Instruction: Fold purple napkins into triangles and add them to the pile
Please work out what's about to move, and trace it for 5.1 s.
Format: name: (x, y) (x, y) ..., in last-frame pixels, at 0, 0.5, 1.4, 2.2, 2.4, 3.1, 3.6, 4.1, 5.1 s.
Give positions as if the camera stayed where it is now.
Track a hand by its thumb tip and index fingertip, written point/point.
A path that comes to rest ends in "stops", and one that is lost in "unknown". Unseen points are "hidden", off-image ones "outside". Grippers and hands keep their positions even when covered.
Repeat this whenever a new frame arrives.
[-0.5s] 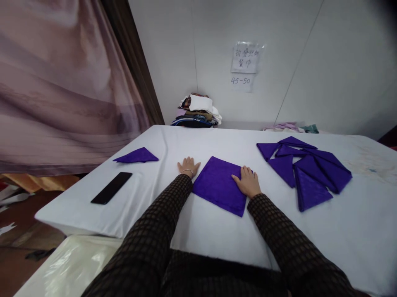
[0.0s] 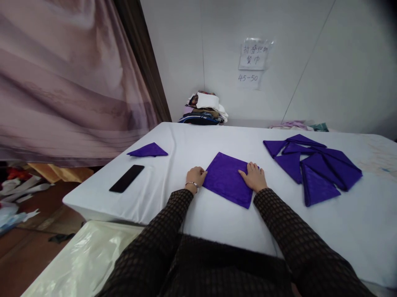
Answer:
purple satin napkin: (228, 179) (230, 180) (231, 183) (231, 184) (230, 182) (236, 180) (239, 187) stops
left hand: (207, 172)/(204, 174) (205, 172)/(204, 174) (210, 177)/(212, 178) (210, 178)/(212, 177) (211, 178)/(212, 177) (210, 174)/(211, 170) (209, 181)/(211, 182) (219, 213)/(217, 209) (216, 210)/(217, 210)
right hand: (240, 170)/(248, 164) (239, 167)/(246, 162) (215, 164)/(216, 157) (214, 162)/(214, 154) (219, 158)/(220, 152) (253, 170)/(257, 172) (266, 189)/(268, 188) (227, 210)/(224, 205) (228, 201)/(227, 205)

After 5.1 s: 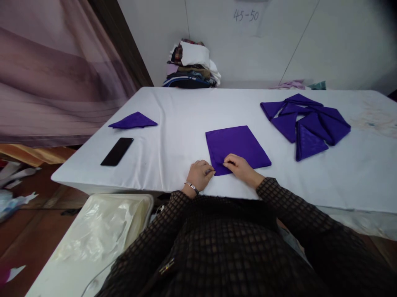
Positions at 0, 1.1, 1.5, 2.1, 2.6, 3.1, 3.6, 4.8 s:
left hand: (214, 172)/(215, 172) (216, 171)/(218, 172) (216, 169)/(218, 170) (215, 168)/(217, 169) (219, 172)/(213, 168) (219, 171)/(217, 171) (222, 166)/(215, 164) (221, 166)/(212, 156)
right hand: (225, 163)/(224, 166) (221, 167)/(220, 170) (221, 168)/(219, 171) (220, 171)/(218, 171) (228, 160)/(226, 159) (231, 157)/(230, 156) (230, 160)/(227, 160) (226, 165)/(222, 166)

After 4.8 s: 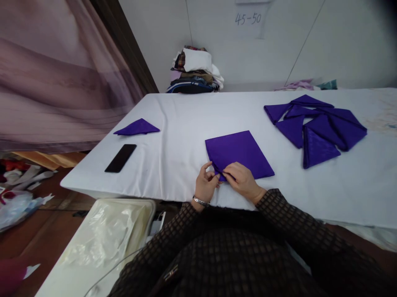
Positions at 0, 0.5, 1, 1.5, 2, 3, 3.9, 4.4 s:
purple satin napkin: (238, 153) (238, 155) (238, 169) (240, 168) (235, 166) stops
left hand: (221, 175)/(213, 163) (218, 176)/(212, 162) (217, 177)/(220, 172) (218, 168)/(216, 158) (211, 167)/(211, 159) (200, 174)/(199, 164) (194, 179)/(194, 163) (191, 177)/(198, 167)
right hand: (226, 174)/(222, 175) (221, 181)/(219, 177) (237, 199)/(229, 200) (241, 155)/(236, 149) (238, 150)/(232, 140) stops

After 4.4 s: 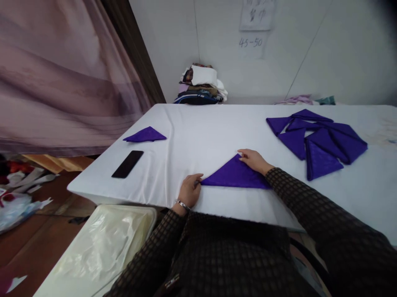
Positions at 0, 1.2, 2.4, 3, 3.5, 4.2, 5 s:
left hand: (197, 185)/(203, 175) (237, 183)/(237, 168) (239, 185)/(238, 169) (210, 187)/(209, 171) (204, 184)/(204, 179) (200, 185)/(204, 183) (213, 185)/(217, 175)
right hand: (240, 158)/(236, 152) (238, 190)/(239, 170) (231, 172)/(231, 158) stops

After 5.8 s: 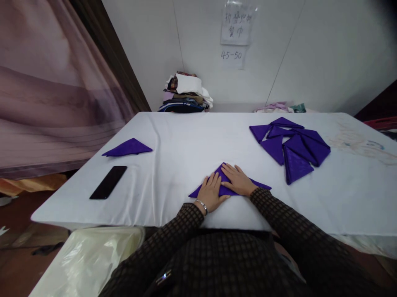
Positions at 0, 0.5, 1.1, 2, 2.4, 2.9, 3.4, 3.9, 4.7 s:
right hand: (222, 183)/(220, 169) (214, 186)/(215, 170) (246, 184)/(245, 170) (244, 203)/(239, 184) (239, 207)/(235, 186) (228, 204)/(224, 187) (220, 194)/(220, 176) (220, 183)/(220, 168) (221, 193)/(218, 177)

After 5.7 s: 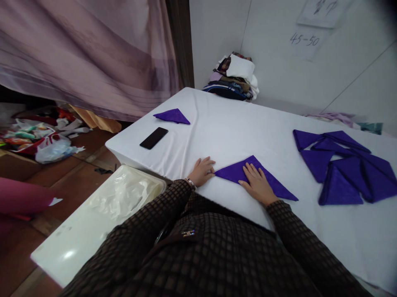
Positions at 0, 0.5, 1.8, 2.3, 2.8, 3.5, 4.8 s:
left hand: (213, 175)/(214, 175) (216, 174)/(214, 176) (242, 186)/(241, 168) (224, 173)/(239, 166) (224, 174)/(230, 171) (251, 156)/(244, 167) (248, 170)/(245, 171)
right hand: (240, 181)/(242, 167) (240, 181)/(242, 166) (244, 170)/(246, 159) (235, 189)/(239, 171) (229, 183)/(230, 170) (241, 179)/(236, 177) (267, 168)/(267, 166)

